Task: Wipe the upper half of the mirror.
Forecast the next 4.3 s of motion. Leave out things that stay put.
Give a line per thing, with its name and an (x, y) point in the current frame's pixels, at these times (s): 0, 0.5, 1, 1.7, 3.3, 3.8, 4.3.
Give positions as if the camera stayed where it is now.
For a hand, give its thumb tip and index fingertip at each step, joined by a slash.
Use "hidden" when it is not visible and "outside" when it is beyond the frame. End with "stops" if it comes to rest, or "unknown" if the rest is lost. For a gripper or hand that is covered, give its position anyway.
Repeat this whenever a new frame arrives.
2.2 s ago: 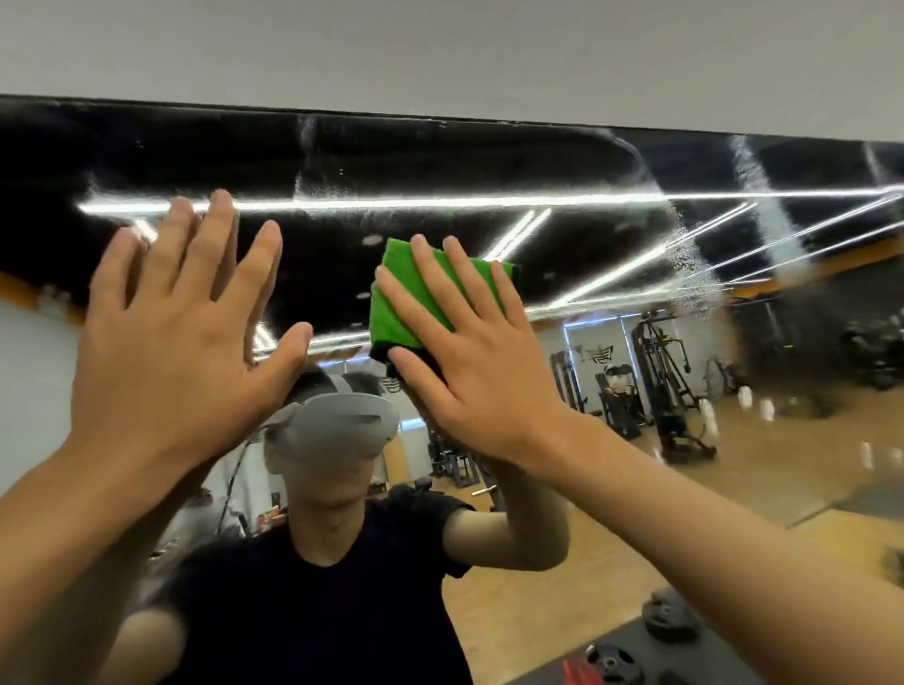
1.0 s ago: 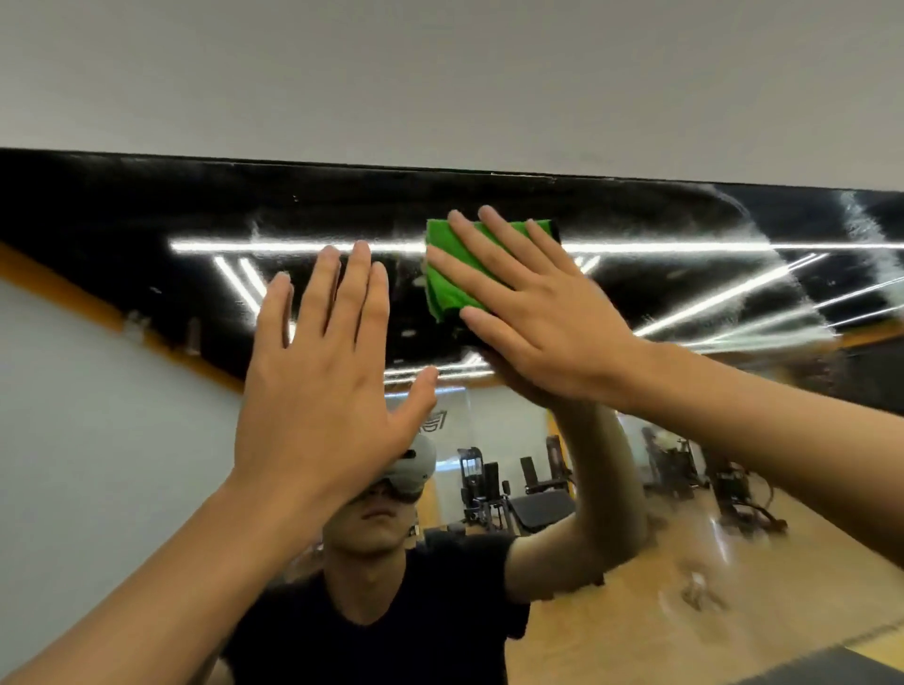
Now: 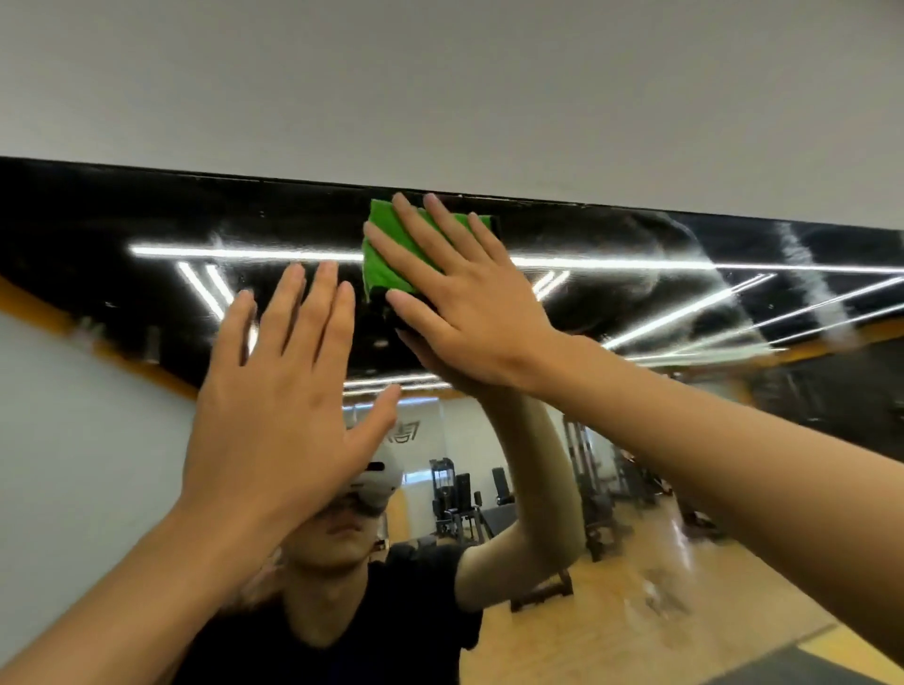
green cleaning cloth: (428, 254) (524, 235) (658, 250) (659, 257) (743, 313) (709, 327) (759, 364)
left hand: (391, 381)/(333, 286) (384, 380)/(336, 285) (388, 378)/(338, 283) (598, 352)/(553, 270) (584, 364)/(547, 282) (575, 365)/(546, 283) (576, 370)/(552, 287)
right hand: (396, 291)/(379, 223) (479, 238)/(491, 183) (626, 256)/(632, 209) (624, 261)/(629, 211) (725, 339)/(703, 286) (689, 358)/(670, 301) (737, 399)/(713, 341)

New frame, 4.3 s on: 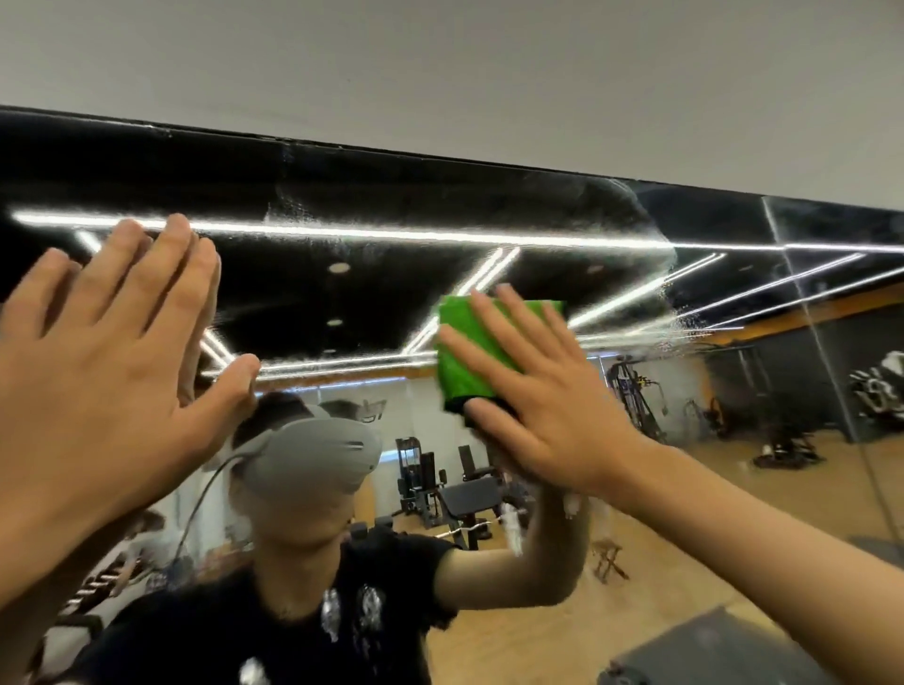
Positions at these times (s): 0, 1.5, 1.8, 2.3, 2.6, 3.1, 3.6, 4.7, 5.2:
green cleaning cloth: (500, 353) (352, 198) (488, 214) (399, 232) (445, 188) (528, 212) (573, 252) (630, 304) (699, 310)
left hand: (242, 363)/(203, 249) (245, 352)/(171, 240) (247, 350)/(171, 241) (244, 350)/(171, 239) (249, 351)/(179, 240) (244, 352)/(173, 239) (246, 350)/(170, 240) (369, 383)/(309, 266) (555, 357)/(513, 275)
right hand: (469, 399)/(449, 323) (295, 217)/(307, 143) (449, 235)/(452, 173) (362, 268)/(353, 195) (390, 183)/(413, 127) (476, 193)/(510, 150) (535, 262)/(550, 208) (596, 313)/(606, 257) (667, 337)/(658, 280)

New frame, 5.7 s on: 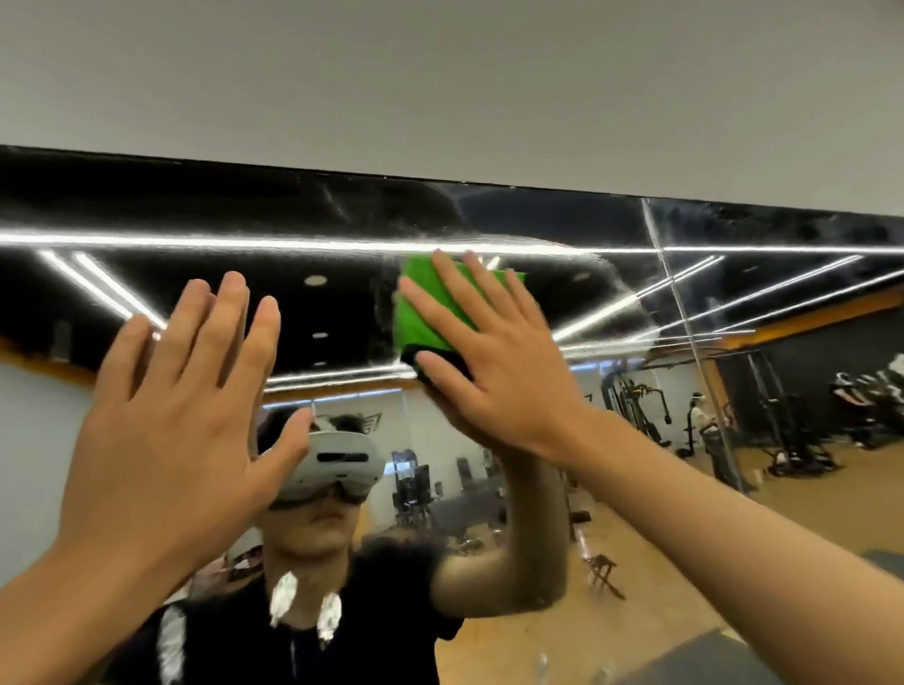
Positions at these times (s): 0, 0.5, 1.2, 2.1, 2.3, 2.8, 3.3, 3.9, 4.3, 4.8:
green cleaning cloth: (460, 311) (428, 324) (492, 247) (591, 218) (381, 227) (585, 223) (523, 218) (589, 227) (387, 261) (487, 277)
right hand: (428, 349)/(418, 278) (400, 375)/(379, 301) (458, 277)/(452, 212) (550, 206)/(570, 168) (335, 263)/(330, 192) (539, 198)/(573, 170) (484, 216)/(508, 169) (552, 223)/(574, 188) (361, 308)/(339, 240) (441, 302)/(451, 233)

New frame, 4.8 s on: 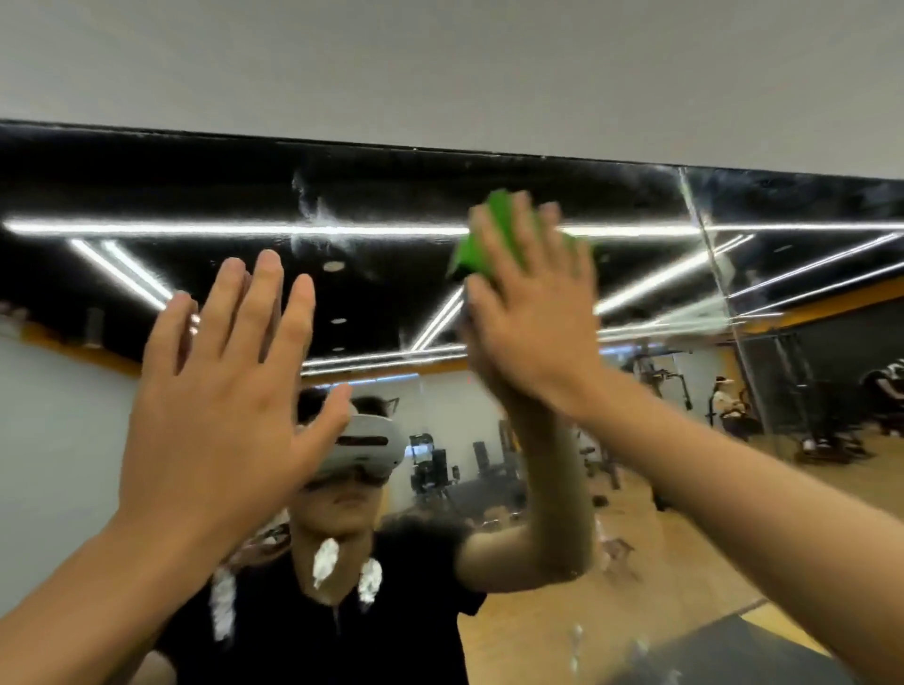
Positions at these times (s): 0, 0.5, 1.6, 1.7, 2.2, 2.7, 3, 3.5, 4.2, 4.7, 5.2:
green cleaning cloth: (520, 250) (638, 259) (578, 182) (665, 188) (405, 210) (271, 206) (493, 261) (574, 313) (567, 442) (528, 445) (594, 508)
left hand: (337, 378)/(291, 279) (344, 379)/(302, 279) (341, 380)/(292, 285) (345, 379)/(292, 283) (345, 384)/(302, 286) (287, 445)/(242, 334) (278, 449)/(240, 335) (434, 458)/(398, 344) (427, 460)/(398, 345) stops
right hand: (473, 276)/(483, 205) (595, 251)/(629, 204) (538, 200)/(548, 153) (622, 174)/(642, 155) (365, 248)/(357, 178) (208, 254)/(194, 179) (455, 298)/(444, 231) (529, 332)/(538, 269) (532, 496)/(507, 417) (485, 504)/(474, 418) (551, 564)/(533, 477)

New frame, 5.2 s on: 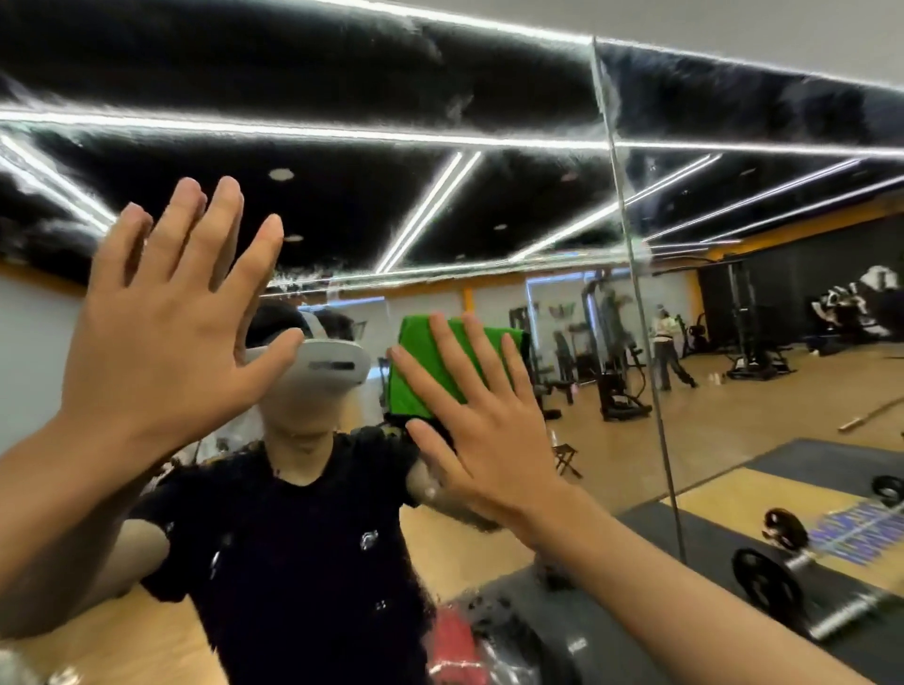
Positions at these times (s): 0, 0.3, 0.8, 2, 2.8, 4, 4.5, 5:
green cleaning cloth: (456, 370) (594, 323) (569, 319) (491, 375) (585, 187) (468, 378) (563, 308) (465, 286)
left hand: (296, 324)/(264, 213) (294, 324)/(261, 214) (312, 337)/(263, 214) (306, 336)/(260, 214) (301, 334)/(257, 215) (212, 387)/(179, 280) (163, 454)/(134, 336) (157, 452)/(127, 336)
right hand: (413, 416)/(404, 344) (561, 308)/(599, 264) (528, 315)/(565, 263) (460, 418)/(443, 349) (561, 192)/(577, 141) (420, 414)/(423, 341) (528, 317)/(553, 262) (423, 319)/(434, 248)

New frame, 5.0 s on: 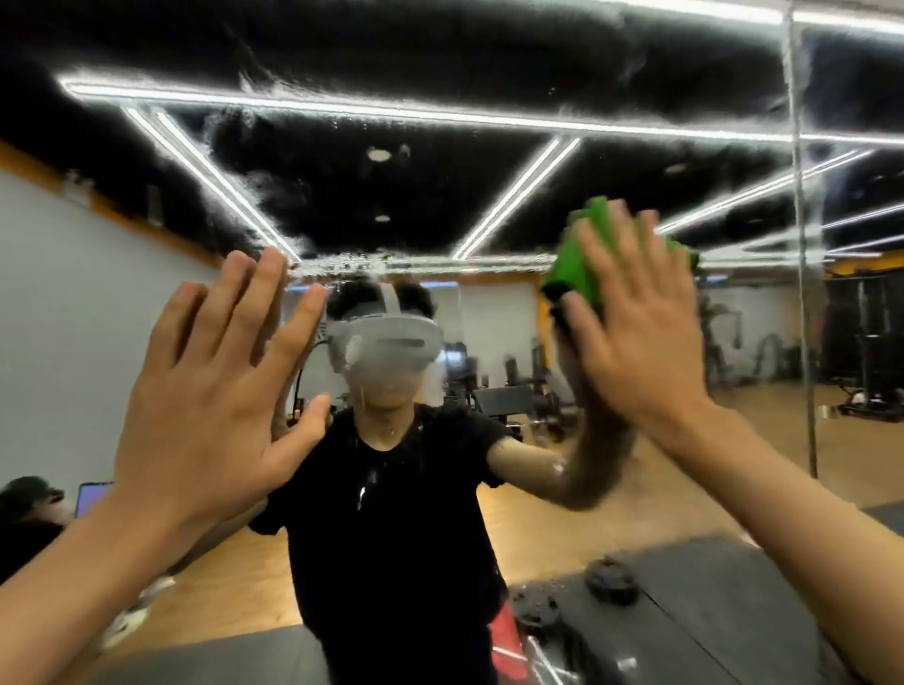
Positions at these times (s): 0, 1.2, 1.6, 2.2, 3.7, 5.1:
green cleaning cloth: (616, 263) (737, 254) (659, 377) (734, 397) (508, 406) (485, 331)
left hand: (320, 387)/(306, 279) (320, 390)/(303, 285) (317, 391)/(302, 287) (321, 394)/(296, 292) (181, 476)/(160, 335) (97, 450)/(39, 331)
right hand: (567, 293)/(585, 220) (697, 242)/(738, 193) (612, 404)/(625, 333) (687, 404)/(715, 346) (461, 432)/(477, 359) (449, 344)/(497, 277)

